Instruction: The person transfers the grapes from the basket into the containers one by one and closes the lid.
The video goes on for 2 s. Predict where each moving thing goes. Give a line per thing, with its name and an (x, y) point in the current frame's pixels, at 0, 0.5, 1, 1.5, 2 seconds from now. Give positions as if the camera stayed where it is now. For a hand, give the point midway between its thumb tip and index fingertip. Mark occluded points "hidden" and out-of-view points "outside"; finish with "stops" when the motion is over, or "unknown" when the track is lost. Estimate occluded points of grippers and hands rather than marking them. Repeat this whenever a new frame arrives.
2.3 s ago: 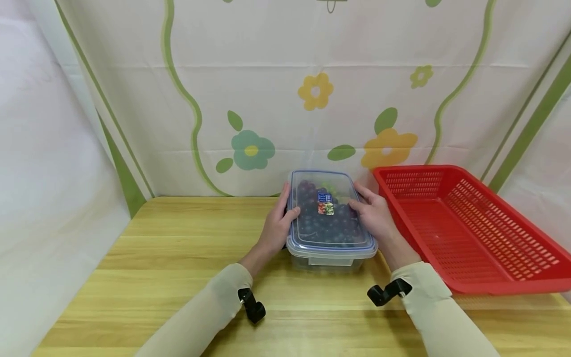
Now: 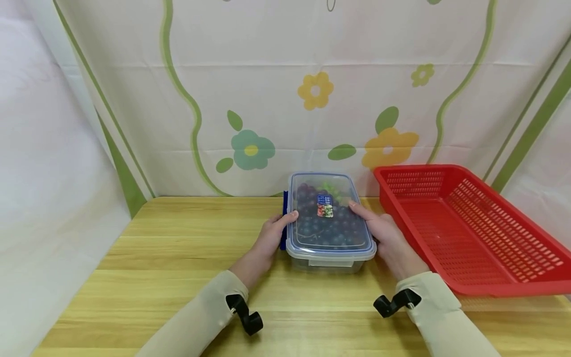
left hand: (296, 215) (292, 206) (290, 203) stops
right hand: (352, 207) (358, 206) (358, 201) stops

